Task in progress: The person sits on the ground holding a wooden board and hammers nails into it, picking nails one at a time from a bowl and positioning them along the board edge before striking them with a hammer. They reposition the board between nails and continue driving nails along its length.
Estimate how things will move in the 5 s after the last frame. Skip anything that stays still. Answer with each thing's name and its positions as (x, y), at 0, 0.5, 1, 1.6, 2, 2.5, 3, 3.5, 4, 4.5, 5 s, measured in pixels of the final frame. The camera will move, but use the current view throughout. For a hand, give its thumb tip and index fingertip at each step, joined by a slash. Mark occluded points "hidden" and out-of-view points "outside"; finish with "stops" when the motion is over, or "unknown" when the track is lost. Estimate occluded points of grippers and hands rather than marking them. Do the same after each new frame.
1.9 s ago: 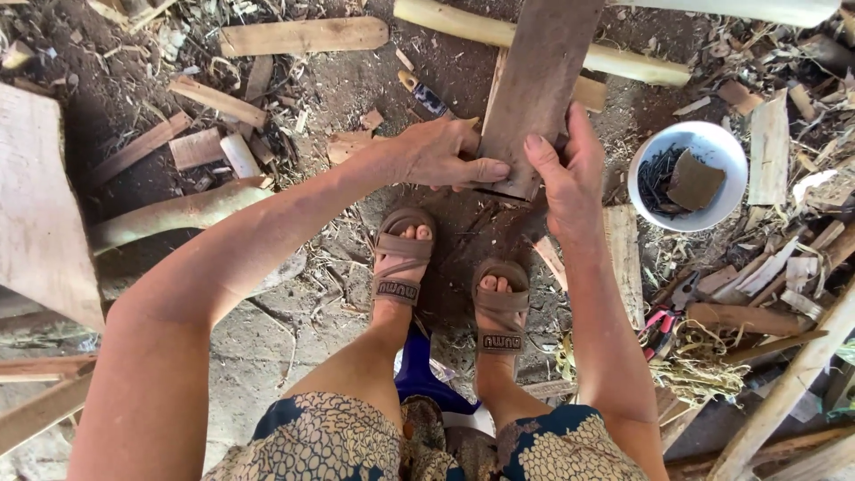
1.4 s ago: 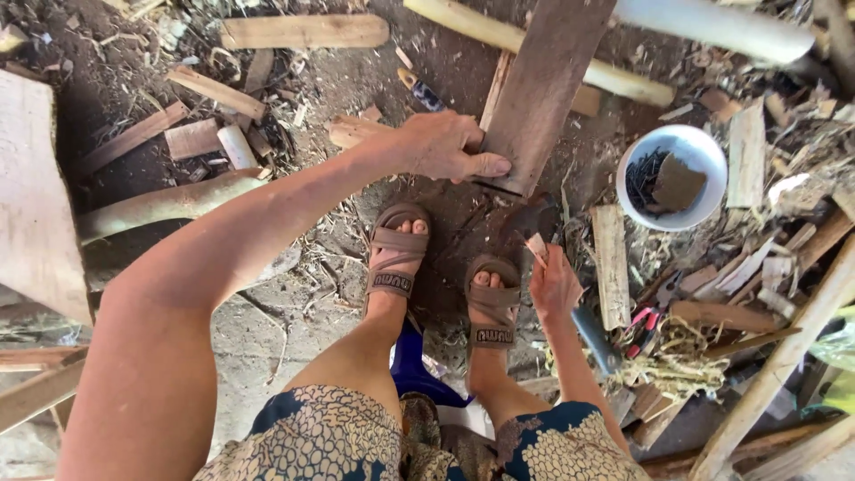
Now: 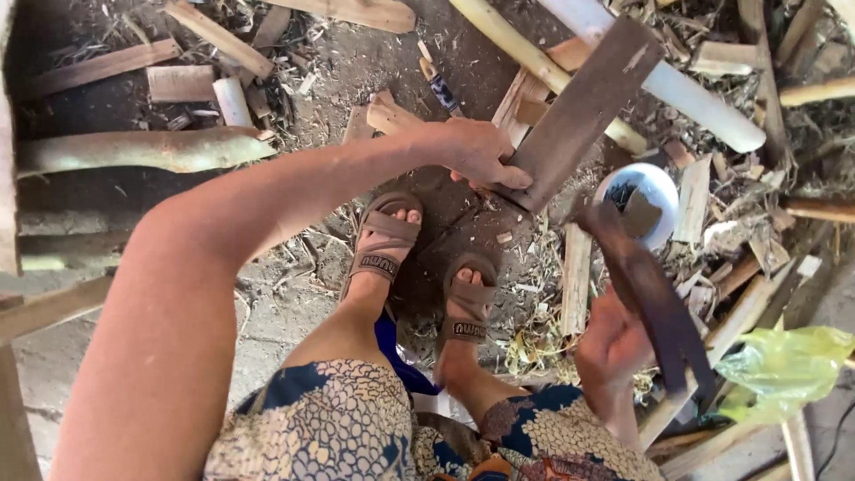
wooden stool frame with dark board and round legs: (577, 115) (589, 109) (590, 109) (588, 108) (592, 106) (593, 121) (589, 114) (598, 102) (594, 96) (581, 77) (575, 78)
claw hammer: (636, 305) (585, 269) (609, 268) (615, 270) (640, 281) (609, 260) (618, 292) (660, 300) (635, 244) (569, 227) (620, 229)
left hand: (529, 187)/(484, 184) (532, 181)/(486, 181) (536, 179)/(501, 176) (539, 160)/(494, 176) (539, 164)/(491, 176) (524, 180)/(494, 177) (536, 165)/(492, 176) (539, 162)/(496, 174) (540, 134)/(506, 163) (529, 118)/(525, 107) (540, 122)/(513, 126)
right hand: (607, 296)/(601, 292) (572, 272)/(567, 269) (595, 269)/(580, 273) (598, 267)/(593, 272) (619, 277)/(607, 282) (593, 270)/(586, 255) (600, 294)/(591, 285) (596, 266)/(587, 279) (623, 238)/(608, 261) (544, 215)/(554, 223) (620, 226)/(592, 240)

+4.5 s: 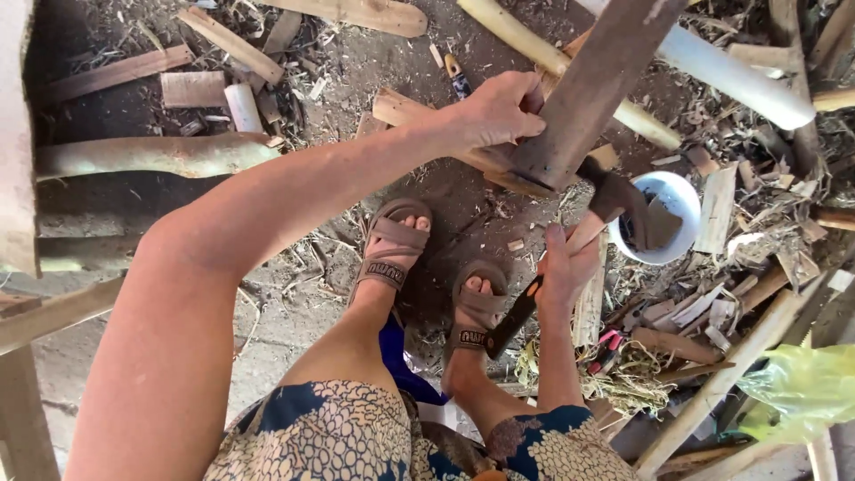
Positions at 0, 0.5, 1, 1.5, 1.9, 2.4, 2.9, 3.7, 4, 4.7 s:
wooden stool frame with dark board and round legs: (594, 83) (588, 83) (595, 96) (599, 86) (606, 92) (606, 96) (614, 97) (605, 106) stops
claw hammer: (580, 238) (634, 243) (634, 266) (695, 286) (640, 274) (701, 281) (626, 215) (630, 212) (633, 219) (633, 252)
left hand: (540, 125)/(535, 113) (551, 130)/(523, 133) (557, 152)/(529, 147) (555, 137)/(529, 125) (558, 138)/(560, 105) (540, 152)/(553, 117) (550, 164)/(547, 132) (549, 151)/(524, 136) (550, 144)/(521, 137) (540, 172)/(515, 175)
right hand: (555, 225)/(565, 233) (635, 238)/(605, 252) (619, 263)/(615, 261) (670, 283)/(647, 294) (624, 275)/(613, 283) (675, 280)/(661, 266) (607, 220)/(619, 218) (613, 226)/(620, 214) (606, 237)/(598, 235) (608, 255)/(607, 272)

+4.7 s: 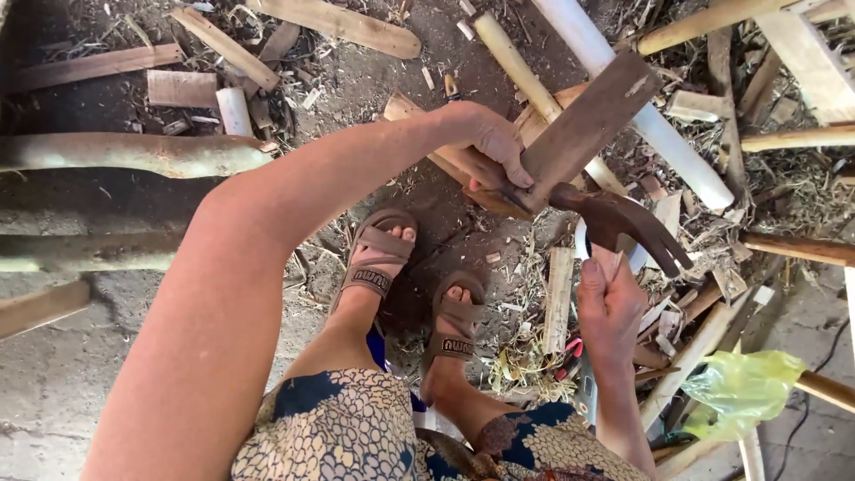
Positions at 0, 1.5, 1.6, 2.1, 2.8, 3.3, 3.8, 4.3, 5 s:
wooden stool frame with dark board and round legs: (583, 131) (578, 127) (582, 132) (580, 141) (574, 142) (577, 147) (573, 159) (582, 132) (573, 138)
claw hammer: (608, 261) (542, 302) (542, 302) (542, 302) (519, 306) (601, 286) (615, 264) (674, 296) (632, 254)
left hand: (527, 187)/(503, 189) (521, 184)/(492, 188) (523, 189)/(497, 192) (520, 193)/(479, 192) (517, 194)/(484, 181) (521, 191)/(490, 192) (513, 197)/(482, 194) (502, 180)/(518, 180) (499, 185)/(516, 178)
right hand: (590, 262)/(587, 278) (517, 206)/(518, 184) (515, 209)/(515, 189) (499, 220)/(496, 197) (500, 290)/(517, 276) (586, 284)/(581, 273) (608, 263)/(607, 264) (629, 288)/(615, 277) (613, 259)/(613, 245)

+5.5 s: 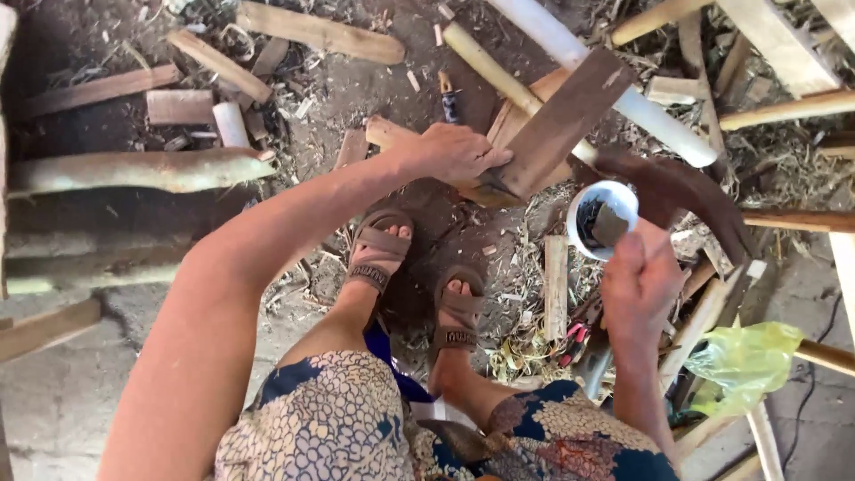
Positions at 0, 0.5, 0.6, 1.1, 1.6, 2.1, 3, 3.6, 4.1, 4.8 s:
wooden stool frame with dark board and round legs: (561, 123) (560, 128) (562, 128) (555, 121) (556, 116) (549, 108) (553, 121) (549, 115) (544, 119) (539, 123)
claw hammer: (648, 240) (579, 277) (581, 278) (598, 257) (570, 240) (575, 243) (579, 226) (649, 257) (601, 237) (625, 244)
left hand: (491, 175)/(496, 162) (516, 186)/(485, 170) (507, 185)/(482, 173) (468, 198)/(485, 152) (505, 145)/(505, 142) (510, 142)/(506, 138) (479, 189)/(490, 172) (479, 192)/(483, 168) (476, 195)/(490, 163) (473, 203)/(489, 174)
right hand: (625, 241)/(615, 245) (565, 280)/(561, 282) (565, 281)/(561, 283) (589, 264)/(582, 264) (567, 250)/(561, 250) (569, 252)/(564, 255) (587, 241)/(584, 234) (634, 264)/(632, 259) (594, 253)/(588, 245) (601, 242)/(598, 236)

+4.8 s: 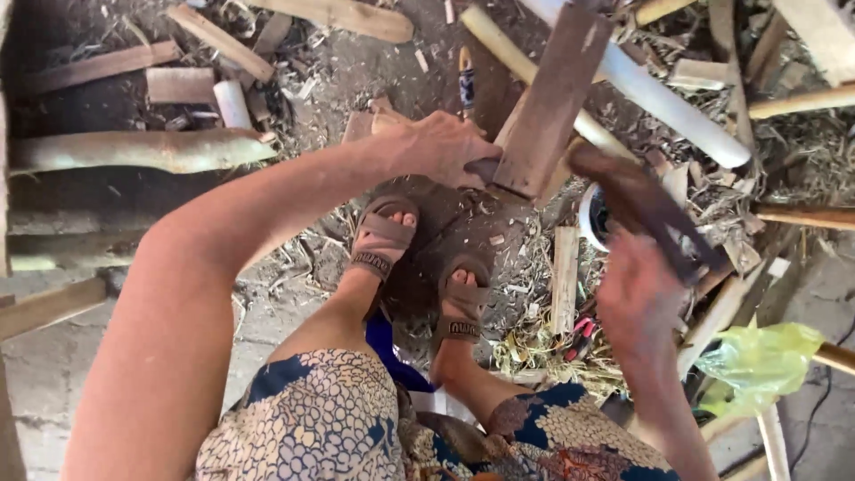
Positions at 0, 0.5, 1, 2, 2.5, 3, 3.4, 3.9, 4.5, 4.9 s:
wooden stool frame with dark board and round legs: (550, 102) (543, 102) (549, 104) (541, 103) (568, 118) (563, 114) (559, 114) (548, 110) (544, 108) (552, 106)
claw hammer: (639, 238) (602, 278) (553, 330) (615, 297) stops
left hand: (478, 188)/(496, 158) (485, 195)/(488, 158) (502, 178)/(510, 172) (529, 127)/(522, 110) (552, 130)/(546, 114) (544, 125)/(537, 118) (551, 47)/(526, 42) (582, 68)/(584, 55) (553, 73)/(549, 63) (572, 47)/(571, 11)
right hand: (613, 232)/(610, 226) (585, 285)/(581, 281) (520, 314)/(538, 305) (531, 218)/(541, 201) (541, 198)/(541, 189) (578, 196)/(570, 187) (694, 140)/(676, 122) (696, 103)/(678, 85) (543, 180)/(554, 170) (523, 212)/(538, 205)

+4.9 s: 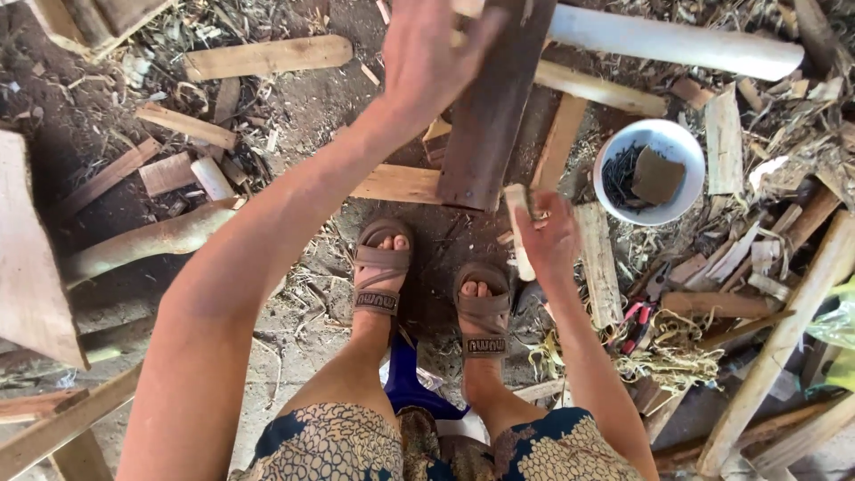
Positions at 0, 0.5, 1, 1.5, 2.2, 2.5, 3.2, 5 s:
wooden stool frame with dark board and round legs: (494, 96) (492, 106) (545, 71) (505, 70) (479, 99) (473, 94) (479, 109) (505, 97)
left hand: (495, 20)/outside (549, 26)/outside outside outside (420, 20)/outside (413, 4)/outside (374, 9)/outside unknown
right hand: (518, 209)/(537, 196) (497, 180)/(477, 179) (601, 174)/(665, 161) (559, 163)/(635, 134) (512, 212)/(579, 184) (510, 210)/(578, 173) (567, 91)/(564, 80) (399, 199)/(402, 192)

